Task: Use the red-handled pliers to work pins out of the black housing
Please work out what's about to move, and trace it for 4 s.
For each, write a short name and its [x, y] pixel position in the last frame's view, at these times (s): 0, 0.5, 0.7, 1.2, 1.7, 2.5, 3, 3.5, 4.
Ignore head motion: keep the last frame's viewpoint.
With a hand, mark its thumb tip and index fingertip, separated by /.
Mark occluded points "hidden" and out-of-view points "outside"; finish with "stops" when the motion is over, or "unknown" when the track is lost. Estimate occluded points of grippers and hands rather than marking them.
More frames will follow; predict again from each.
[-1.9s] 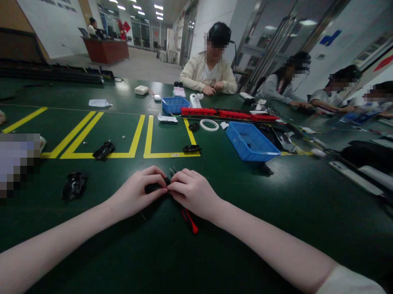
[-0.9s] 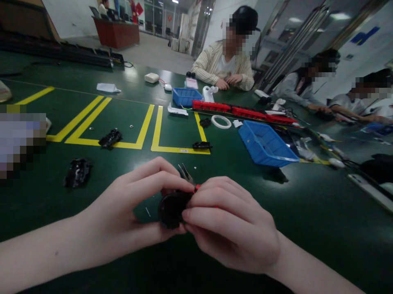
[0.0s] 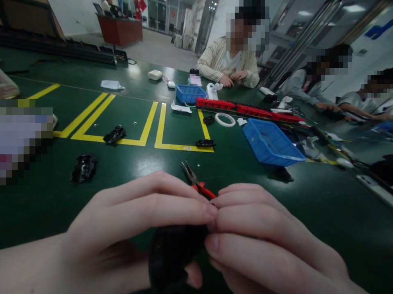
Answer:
black plastic housing: [175, 249] [178, 205] [179, 201] [177, 189] [166, 159] [163, 168] [166, 176] stops
red-handled needle-nose pliers: [200, 187] [200, 187] [200, 187] [200, 187] [198, 190] [221, 184] [213, 189] [209, 190] [213, 188]
left hand: [194, 267]/[214, 217] [187, 223]/[201, 187] [183, 217]/[197, 186] [181, 204]/[184, 175] [171, 166]/[171, 150] [174, 172]/[178, 161] [176, 184]/[181, 170] [176, 187]/[183, 172] [175, 184]/[182, 165]
right hand: [215, 258]/[199, 263] [196, 218]/[189, 217] [192, 208]/[189, 206] [195, 198]/[188, 182] [191, 212]/[205, 175] [230, 197]/[229, 169] [221, 204]/[218, 180] [217, 205]/[215, 183] [222, 202]/[220, 177]

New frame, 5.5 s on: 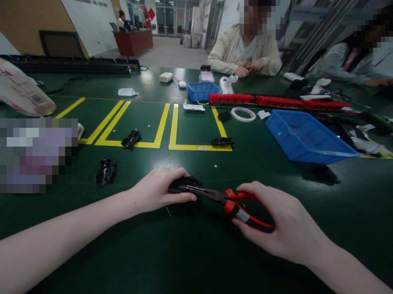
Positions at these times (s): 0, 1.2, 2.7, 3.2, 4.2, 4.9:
left hand: [196, 196]/[190, 185] [194, 201]/[191, 185] [194, 207]/[197, 186] [194, 204]/[196, 185] [196, 207]/[191, 191] [197, 207]/[189, 192]

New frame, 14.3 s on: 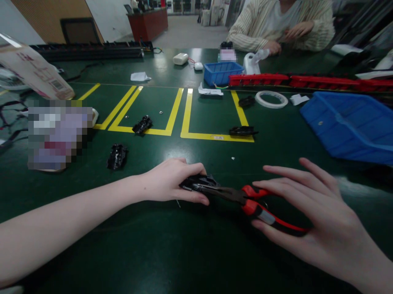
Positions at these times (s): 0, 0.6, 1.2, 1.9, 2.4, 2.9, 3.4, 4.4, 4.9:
black plastic housing: [198, 183] [198, 183] [198, 182] [198, 182] [197, 182] [198, 173] [205, 175] [202, 182] [202, 184]
red-handled needle-nose pliers: [249, 199] [251, 199] [251, 200] [246, 198] [250, 198] [263, 191] [265, 184] [262, 190] [259, 193]
left hand: [210, 205]/[201, 183] [211, 205]/[202, 184] [211, 204]/[203, 183] [209, 202]/[200, 183] [210, 202]/[201, 183] [209, 186]/[207, 175] [203, 181]/[218, 164] [202, 210]/[218, 163] [203, 213]/[221, 163]
right hand: [257, 215]/[255, 188] [258, 215]/[258, 187] [257, 215]/[257, 186] [253, 215]/[254, 187] [257, 211]/[258, 183] [265, 204]/[271, 175] [266, 197]/[272, 170] [267, 203]/[267, 178] [265, 205]/[264, 181]

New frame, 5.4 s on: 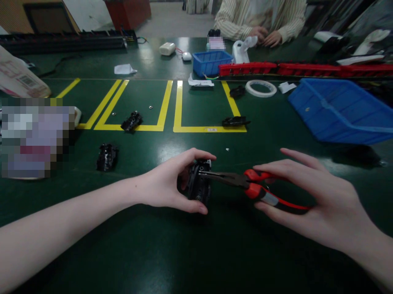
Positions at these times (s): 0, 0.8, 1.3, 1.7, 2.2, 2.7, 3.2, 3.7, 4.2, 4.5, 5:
black plastic housing: [198, 182] [200, 188] [200, 188] [200, 190] [201, 186] [201, 186] [202, 188] [200, 193] [200, 189] [199, 193] [197, 194]
red-handled needle-nose pliers: [252, 184] [253, 186] [254, 186] [252, 187] [254, 185] [258, 186] [260, 182] [255, 184] [263, 185] stops
left hand: [208, 212]/[216, 160] [211, 218]/[220, 162] [210, 216]/[216, 164] [209, 219]/[218, 168] [208, 215]/[218, 162] [210, 215]/[219, 161] [209, 216]/[220, 163] [205, 225]/[221, 167] [206, 224]/[225, 159] [208, 227]/[224, 164] [206, 228]/[219, 167]
right hand: [257, 197]/[254, 171] [259, 197]/[256, 173] [261, 199]/[258, 172] [260, 200]/[255, 172] [261, 197]/[258, 170] [266, 200]/[260, 172] [266, 196]/[262, 171] [260, 200]/[255, 174] [266, 199]/[262, 175] [267, 200]/[262, 174] [266, 203]/[261, 176]

